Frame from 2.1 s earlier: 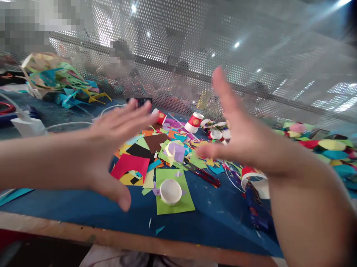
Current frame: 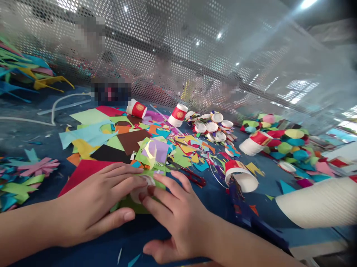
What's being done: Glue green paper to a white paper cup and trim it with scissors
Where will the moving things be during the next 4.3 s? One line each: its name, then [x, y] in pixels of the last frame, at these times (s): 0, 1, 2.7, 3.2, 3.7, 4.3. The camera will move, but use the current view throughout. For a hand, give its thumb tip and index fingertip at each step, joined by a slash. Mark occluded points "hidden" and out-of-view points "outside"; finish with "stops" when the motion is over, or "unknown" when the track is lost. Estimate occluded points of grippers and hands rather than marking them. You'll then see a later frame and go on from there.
white paper cup base: [142, 189] [144, 200] [145, 196] [144, 195] [147, 186] [143, 197]
green paper square: [139, 203] [147, 192] [136, 199] [137, 199] [146, 196] [131, 195]
left hand: [135, 215]/[152, 187] outside/[157, 192] [102, 161]/[95, 166] [119, 204]/[117, 204] [117, 184]/[123, 188] [116, 196]/[120, 198]
right hand: [137, 249]/[138, 195] [147, 263]/[137, 192] [181, 170]/[180, 163] [158, 216]/[153, 185] [231, 143]/[230, 144] [184, 179]/[188, 178]

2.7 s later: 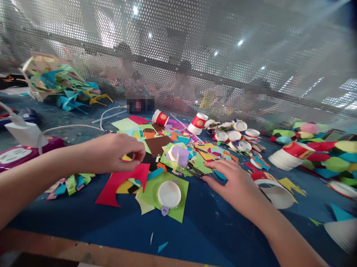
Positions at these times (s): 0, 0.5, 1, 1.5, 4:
white paper cup base: [169, 195] [168, 195] [172, 185] [170, 193] hidden
green paper square: [163, 194] [164, 195] [175, 190] [164, 186] hidden
left hand: [138, 160]/[133, 163] [150, 197]/[147, 197] [152, 177]/[156, 181] [155, 185]/[155, 188] unknown
right hand: [203, 174]/[201, 169] [184, 212]/[178, 184] [256, 151]/[255, 152] [205, 186]/[209, 185] unknown

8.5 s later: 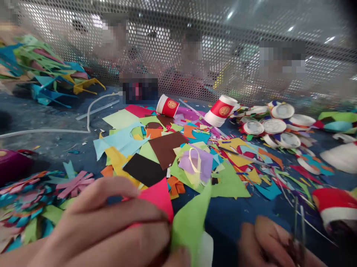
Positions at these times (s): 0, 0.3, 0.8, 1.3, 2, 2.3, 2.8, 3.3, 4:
white paper cup base: hidden [204, 256] [193, 203] [179, 189] [172, 178] [173, 180] [174, 181] [172, 179] [172, 175]
green paper square: hidden [205, 212] [201, 178] [182, 161] [177, 157] [178, 159] [178, 159] [177, 158] [176, 156]
red-handled snip scissors: hidden [265, 233] [254, 198] [237, 196] [249, 263] [230, 249] [227, 248] [236, 252] [276, 204]

